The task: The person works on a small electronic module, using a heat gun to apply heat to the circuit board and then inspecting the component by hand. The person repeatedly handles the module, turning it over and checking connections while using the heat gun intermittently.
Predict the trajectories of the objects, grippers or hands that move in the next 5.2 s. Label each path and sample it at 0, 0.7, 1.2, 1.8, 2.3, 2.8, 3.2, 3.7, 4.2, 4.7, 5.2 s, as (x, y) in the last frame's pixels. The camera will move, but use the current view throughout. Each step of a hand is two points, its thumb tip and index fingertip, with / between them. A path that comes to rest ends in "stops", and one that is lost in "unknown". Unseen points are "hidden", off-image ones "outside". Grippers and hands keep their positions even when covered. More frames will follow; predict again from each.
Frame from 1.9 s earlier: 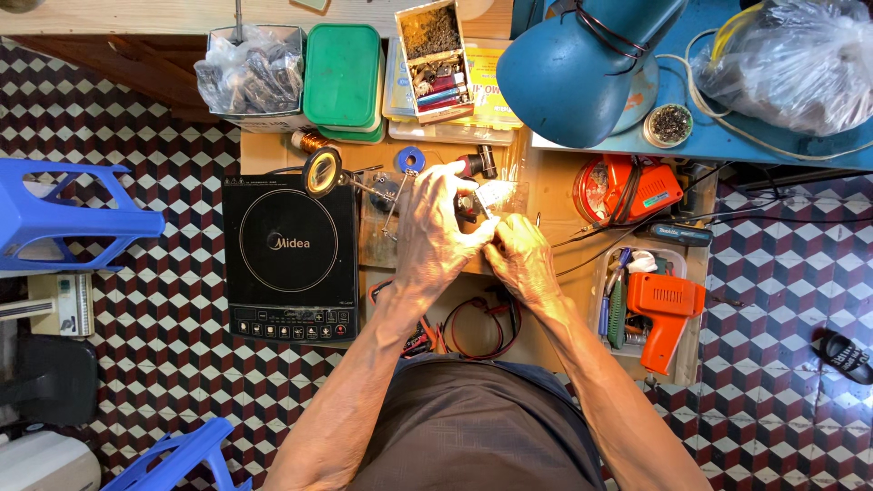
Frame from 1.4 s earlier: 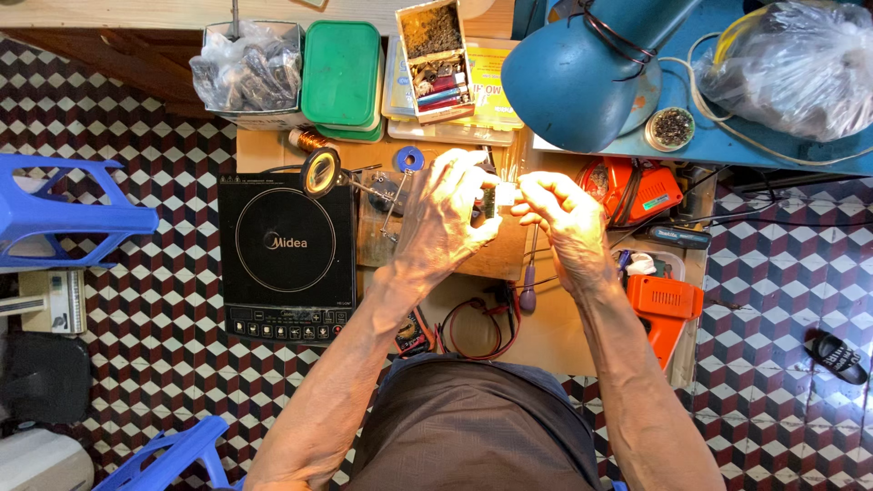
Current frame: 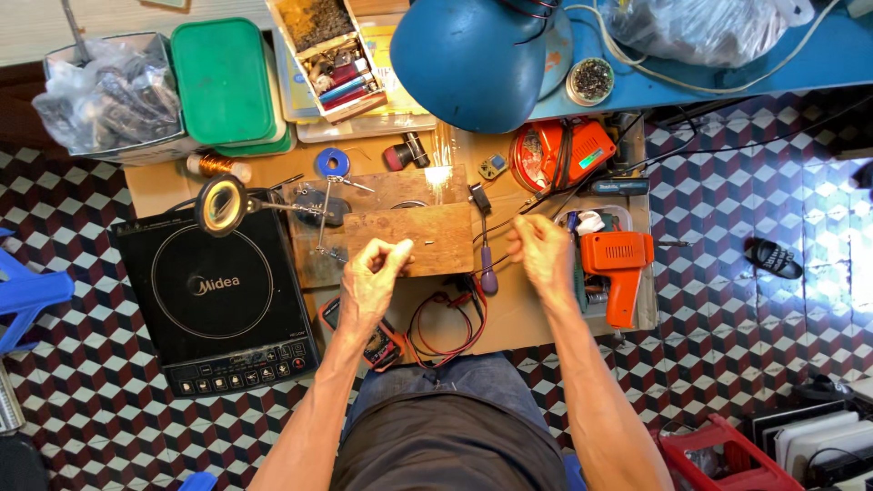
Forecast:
small circuit board module wired to a black plug housing: (486, 185) (496, 180) (497, 182) (399, 239) (413, 231) (410, 219) (419, 223) (518, 245) (541, 265) (526, 242) (523, 242)
left hand: (406, 247)/(408, 258) (378, 227)/(404, 246) (376, 241)/(394, 239) (354, 268)/(364, 244) (358, 227)/(374, 220) (351, 281)/(355, 262) (355, 291)/(355, 272) (420, 267)/(423, 238) (453, 277)/(460, 245) (496, 285)/(470, 231) (516, 290)/(485, 225)
right hand: (517, 221)/(511, 226) (491, 205)/(502, 203) (502, 196)/(505, 186) (431, 273)/(424, 245) (453, 252)/(441, 224) (416, 234)/(417, 184) (416, 230)/(419, 192) (527, 248)/(528, 204) (577, 275)/(552, 207) (545, 244)/(524, 194) (543, 253)/(522, 202)

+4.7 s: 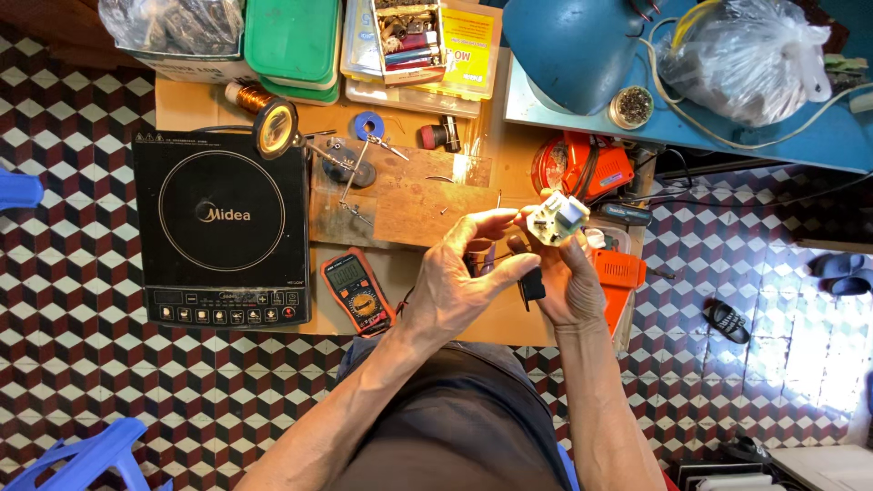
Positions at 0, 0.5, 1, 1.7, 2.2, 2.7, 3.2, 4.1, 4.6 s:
small circuit board module wired to a black plug housing: (548, 237) (548, 236) (539, 241) (511, 235) (444, 214) (439, 218) (447, 219) (473, 238) (475, 232)
left hand: (528, 261)/(507, 212) (544, 270)/(524, 209) (536, 273)/(520, 217) (508, 256)/(495, 216) (419, 203)/(458, 202) (411, 203)/(448, 202) (435, 210)/(453, 210) (471, 259)/(467, 215) (468, 248)/(471, 208)
right hand: (567, 241)/(550, 197) (566, 248)/(549, 202) (548, 257)/(533, 210) (531, 250)/(512, 202) (469, 260)/(478, 213) (472, 243)/(492, 194) (486, 235)/(496, 193) (557, 208)/(539, 185) (537, 206)/(526, 194)

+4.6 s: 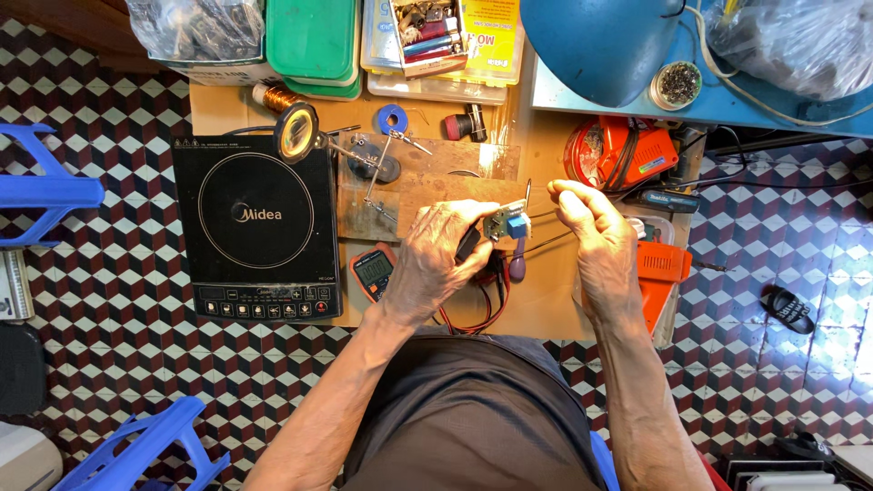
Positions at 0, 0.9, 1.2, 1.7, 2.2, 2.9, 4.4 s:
small circuit board module wired to a black plug housing: (496, 229) (492, 205) (497, 206) (499, 208) (498, 209) (495, 210) (493, 214)
left hand: (489, 244)/(490, 204) (493, 225)/(485, 184) (496, 228)/(488, 185) (501, 230)/(489, 189) (499, 228)/(486, 191) (497, 232)/(483, 194) (497, 238)/(482, 198)
right hand: (566, 197)/(555, 183) (589, 193)/(581, 183) (560, 206)/(540, 193) (542, 209)/(523, 191) (528, 211)/(520, 198) (524, 216)/(522, 200) (518, 219)/(521, 205)

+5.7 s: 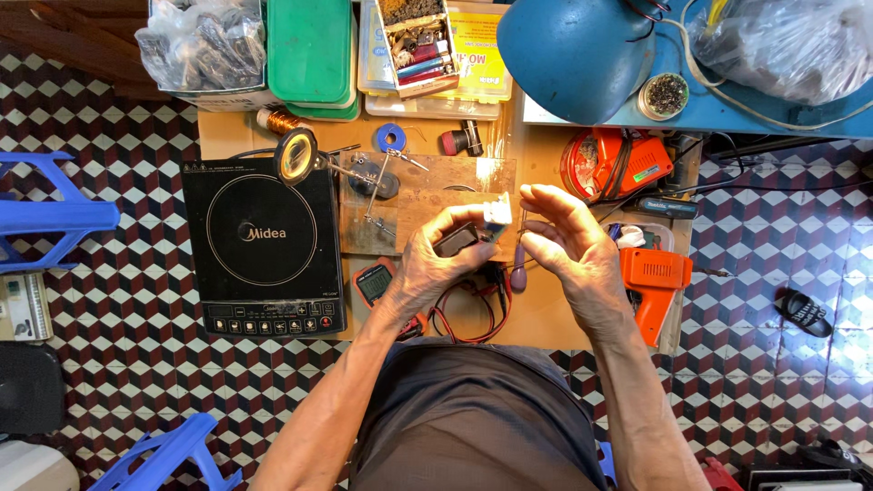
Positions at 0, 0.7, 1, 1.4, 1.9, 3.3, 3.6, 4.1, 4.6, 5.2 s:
small circuit board module wired to a black plug housing: (480, 226) (458, 230) (461, 231) (462, 232) (462, 232) (468, 234) (468, 233) (482, 237) (485, 237) (475, 225)
left hand: (489, 249)/(490, 217) (443, 215)/(479, 207) (441, 214)/(479, 210) (440, 217)/(480, 212) (440, 216)/(482, 212) (453, 218)/(487, 216) (451, 218)/(489, 216) (473, 222)/(499, 223) (478, 224)/(499, 225) (456, 209)/(495, 210)
right hand: (530, 238)/(536, 191) (524, 236)/(522, 208) (526, 240)/(524, 217) (526, 241)/(524, 217) (525, 242)/(522, 218) (526, 243)/(523, 219) stops

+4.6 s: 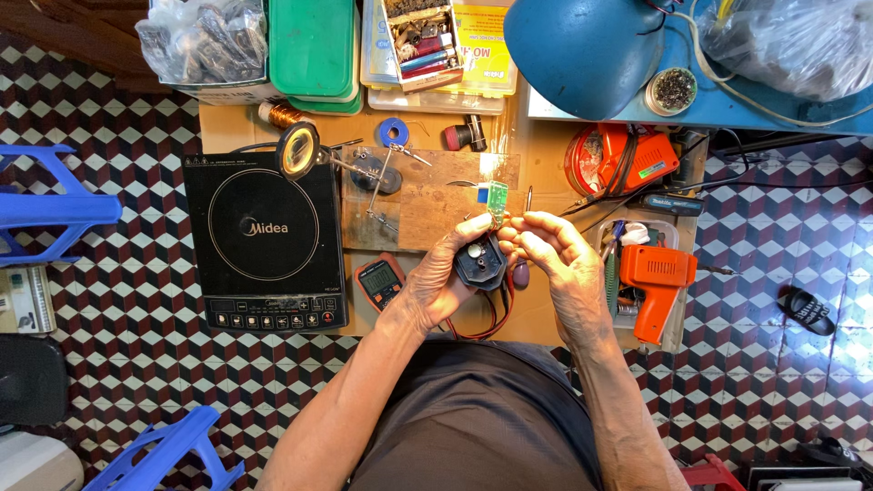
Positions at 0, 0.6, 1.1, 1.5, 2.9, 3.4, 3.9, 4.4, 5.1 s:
small circuit board module wired to a black plug housing: (486, 233) (476, 221) (469, 221) (480, 219) (468, 207) (480, 208) (490, 201) (484, 216) (494, 205)
orange pistol-grip heat (soldering) gun: (659, 277) (659, 277) (659, 277) (661, 277) (743, 253) (743, 251) (758, 241) (760, 189) (762, 180)
left hand: (479, 220)/(500, 222) (457, 206)/(496, 207) (466, 204)/(490, 204) (494, 225)/(486, 205) (463, 224)/(453, 188) (476, 224)/(462, 188) (476, 222)/(469, 185) (493, 234)/(480, 204) (505, 223)/(490, 197)
right hand: (530, 237)/(526, 216) (532, 241)/(529, 219) (540, 259)/(535, 250) (635, 311)/(679, 306) (673, 242)/(678, 231) (674, 239)/(684, 225) (683, 227)/(690, 215) (682, 181)/(687, 183) (684, 174)/(686, 177)

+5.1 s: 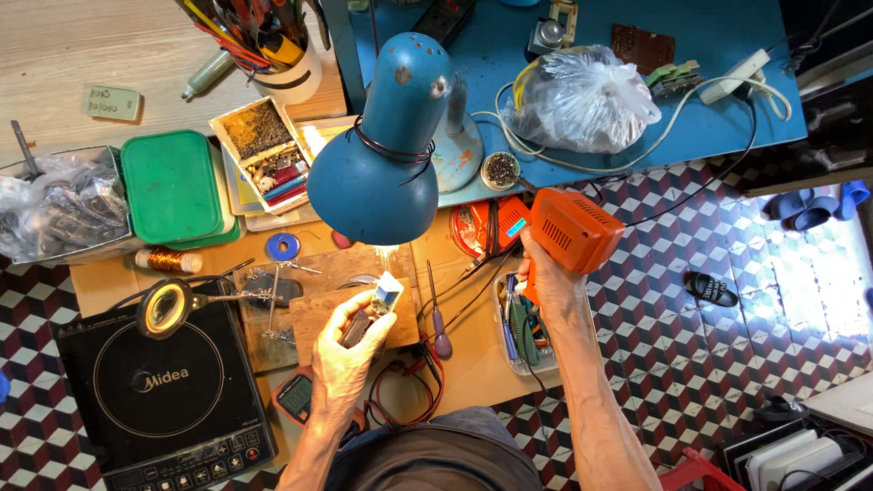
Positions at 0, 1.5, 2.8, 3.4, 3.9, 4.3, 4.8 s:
small circuit board module wired to a black plug housing: (377, 304) (382, 299) (380, 299) (376, 309) (363, 319) stops
left hand: (388, 320)/(374, 296) (394, 315)/(382, 295) (392, 315)/(382, 293) (379, 311)/(381, 294) (360, 314)/(371, 304) stops

